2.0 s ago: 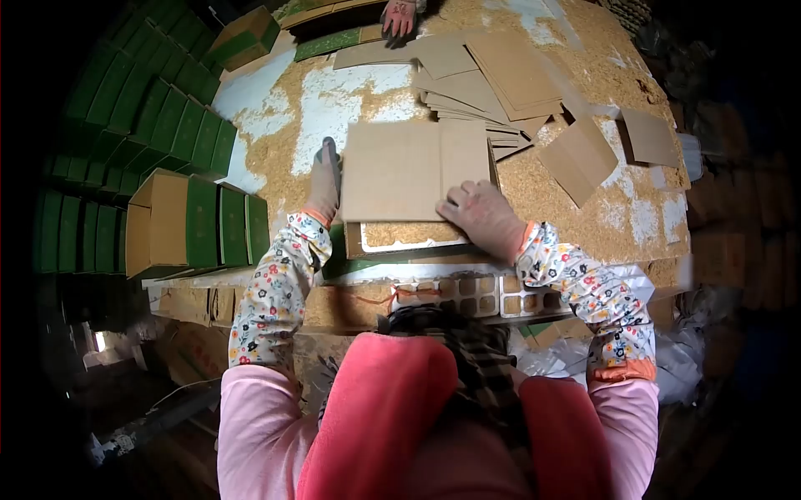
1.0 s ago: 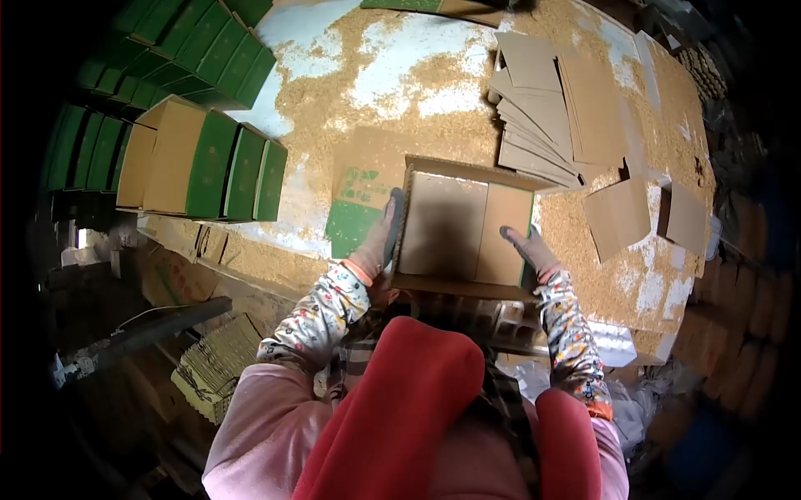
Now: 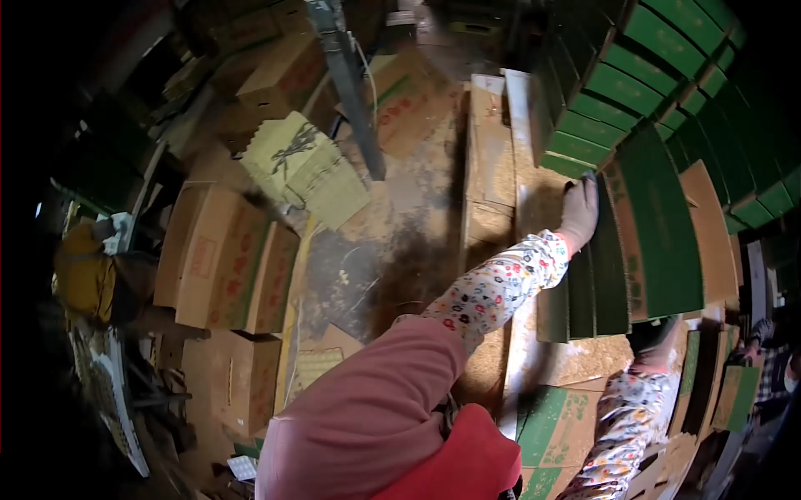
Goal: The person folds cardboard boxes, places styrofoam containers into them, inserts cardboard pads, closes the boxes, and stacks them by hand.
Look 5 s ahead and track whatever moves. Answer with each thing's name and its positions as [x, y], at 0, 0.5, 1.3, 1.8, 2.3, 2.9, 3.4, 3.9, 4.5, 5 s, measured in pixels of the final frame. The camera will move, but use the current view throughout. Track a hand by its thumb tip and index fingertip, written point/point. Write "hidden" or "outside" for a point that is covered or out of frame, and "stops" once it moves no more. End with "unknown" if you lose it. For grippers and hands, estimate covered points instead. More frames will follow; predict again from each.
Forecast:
green and brown cardboard box: [557, 437] [537, 462] [532, 470] [555, 483] outside outside outside [552, 490] [545, 487] outside
left hand: [589, 180]/[590, 176] [517, 433]/[531, 404] [540, 460]/[544, 441] [594, 461]/[605, 453] [623, 470]/[613, 463] outside/[586, 487] [557, 498]/[568, 486] [592, 462]/[605, 461] [581, 467]/[592, 459] [592, 477]/[605, 461]
right hand: [677, 311]/[662, 293] [506, 475]/[527, 480] outside outside outside outside outside outside outside outside

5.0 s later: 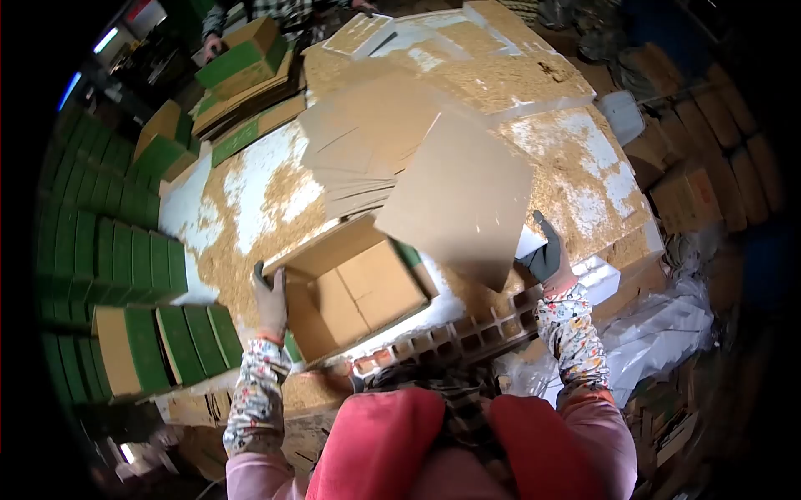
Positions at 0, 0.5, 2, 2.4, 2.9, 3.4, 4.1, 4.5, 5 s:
green and brown cardboard box: [350, 290] [315, 325] [340, 291] [355, 290] [236, 311] [111, 356] [117, 349] stops
white styrofoam container with husks: [482, 219] [304, 284] hidden hidden hidden hidden hidden hidden hidden
brown cardboard pad: [457, 200] [369, 316] [353, 295] [362, 288] [239, 274] [106, 333] hidden hidden hidden
green and brown cardboard box: [278, 301] [278, 301] [278, 301] [278, 301] [278, 301] [278, 301] [358, 289] [328, 274] [351, 296]
left hand: [281, 271]/[267, 262] [268, 254]/[283, 253] [336, 314]/[330, 281] [321, 295]/[307, 298] [140, 425]/[125, 420] [126, 400]/[127, 387] [271, 305]/[275, 303] [222, 296]/[219, 285] [328, 372]/[313, 350]
right hand: [541, 215]/[528, 206] [369, 286]/[380, 246] [362, 289]/[363, 259] [383, 270]/[385, 248] [275, 297]/[271, 288] [111, 338]/[130, 321] [421, 289]/[447, 264] [407, 228]/[429, 216] [354, 270]/[387, 218]

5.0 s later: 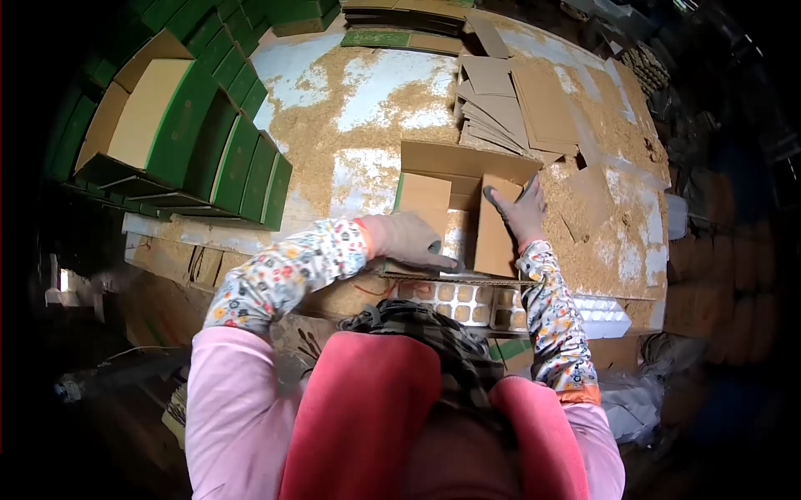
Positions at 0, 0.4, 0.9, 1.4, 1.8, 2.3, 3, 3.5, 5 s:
green and brown cardboard box: [463, 215] [465, 210] [483, 205] [444, 211] [431, 220] [439, 217] [464, 210] [456, 211] [442, 200]
white styrofoam container with husks: hidden hidden hidden [647, 143] [634, 152] [645, 206] [525, 175] [499, 188] [498, 191]
brown cardboard pad: [588, 200] [588, 200] [588, 200] [588, 200] [588, 200] [588, 200] [588, 200] [588, 200] [587, 177]
left hand: [449, 261]/[428, 237] [437, 208]/[389, 163] [403, 230]/[411, 202] [400, 169]/[406, 137] [392, 180]/[388, 143] [403, 174]/[405, 139] [420, 128]/[437, 141] [418, 151]/[409, 138] [435, 182]/[432, 157]
right hand: [493, 193]/[535, 172] [498, 214]/[516, 168] [566, 194]/[531, 191] [579, 178]/[567, 179] [623, 155]/[615, 161] [646, 226]/[637, 228] [580, 199]/[573, 192] [551, 210]/[553, 205] [618, 184]/[621, 175]

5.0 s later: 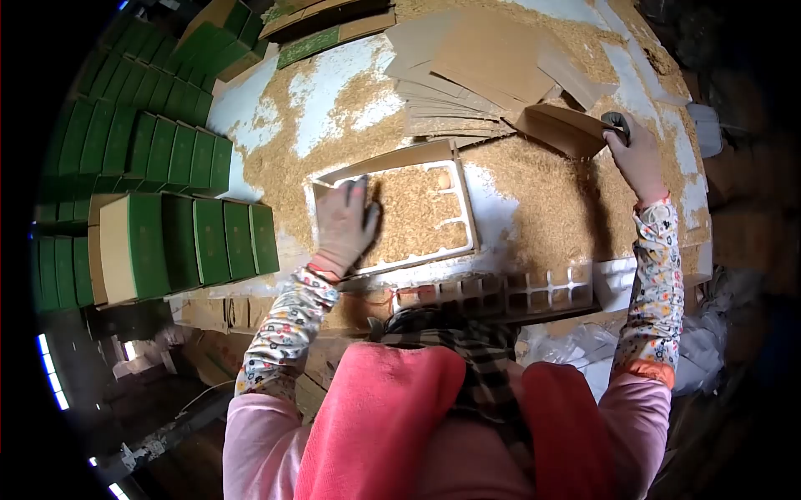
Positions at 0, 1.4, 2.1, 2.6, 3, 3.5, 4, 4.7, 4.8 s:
green and brown cardboard box: [394, 210] [394, 210] [260, 201] [95, 240] [93, 246] [93, 246] hidden hidden hidden
brown cardboard pad: [563, 129] [395, 215] [251, 183] [88, 238] hidden hidden hidden hidden hidden
left hand: [368, 204]/[354, 179] [326, 224]/[316, 213] [146, 338]/[127, 326] [124, 284]/[122, 285] [184, 290]/[174, 293] [415, 155]/[382, 154] [448, 162]/[424, 148] [707, 174]/[704, 153] [698, 173]/[697, 151]
right hand: [606, 131]/[609, 114] [475, 173]/[470, 152] [320, 181]/[320, 173] [105, 222]/[125, 197] [434, 326]/[451, 306] [546, 234]/[545, 208] [595, 247]/[595, 223] [717, 180]/[718, 180] [720, 180]/[721, 180]

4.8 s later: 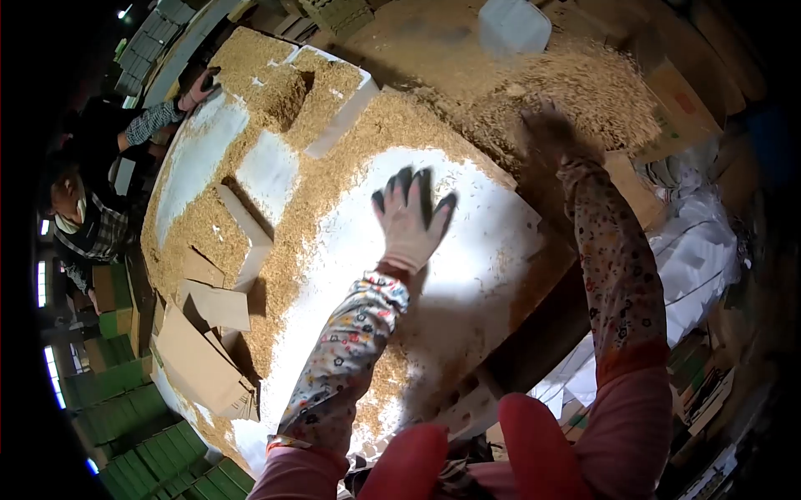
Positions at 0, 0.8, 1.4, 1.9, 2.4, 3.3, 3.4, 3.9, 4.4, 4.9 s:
bundle of flattened green and brown boxes: [507, 175] [470, 127] outside outside [289, 460] [292, 421] stops
green and brown cardboard box: hidden hidden hidden hidden hidden outside [253, 498] [266, 488] [263, 477] [283, 458]
left hand: [448, 209]/[418, 172] [435, 223]/[412, 184] [419, 284]/[385, 249] [230, 494]/[244, 488] [271, 479]/[255, 472] outside outside [239, 489]/[248, 474] [223, 485]/[211, 470] [238, 469]/[221, 456]
right hand: [538, 119]/[544, 112] [528, 151]/[532, 141] [717, 89]/[732, 38] outside [316, 462]/[328, 441] [229, 487]/[222, 455] [248, 479]/[234, 448] outside/[256, 480] [256, 462]/[257, 438] [300, 167]/[302, 137]

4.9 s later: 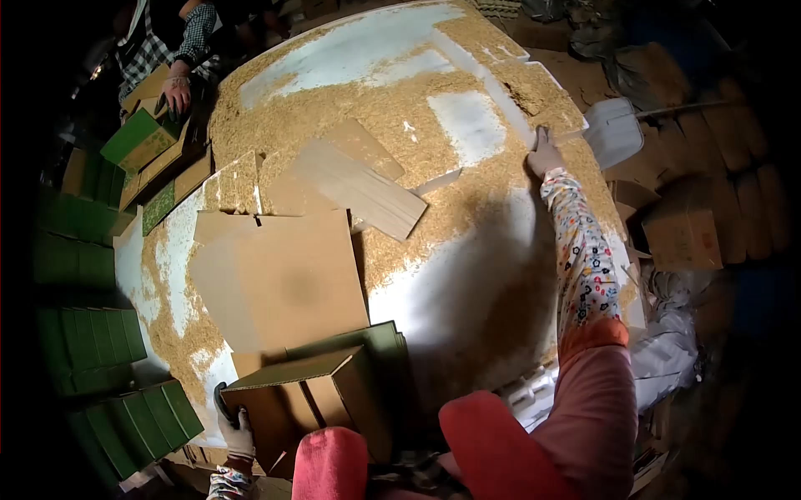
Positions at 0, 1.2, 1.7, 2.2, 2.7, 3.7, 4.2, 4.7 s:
green and brown cardboard box: [307, 410] [306, 405] [306, 473] [299, 464] [310, 419] [294, 477] [300, 439] [301, 411]
white styrofoam container with husks: [541, 100] [508, 237] [312, 421] [322, 475] [304, 454] [297, 472] hidden hidden
brown cardboard pad: hidden hidden hidden hidden hidden [180, 313] [297, 438] [288, 413]
left hand: [238, 411]/[220, 385] [240, 400]/[221, 376] [224, 383]/[243, 361] [235, 408]/[241, 384] [229, 328]/[229, 325] [158, 338]/[147, 326] [303, 466]/[304, 457] [274, 424]/[254, 397]
right hand: [532, 146]/[541, 127] [551, 290]/[530, 274] [342, 482]/[348, 453] outside/[390, 486] [338, 454]/[361, 438] [323, 465]/[325, 445] [326, 452]/[313, 430] [336, 419]/[340, 386]

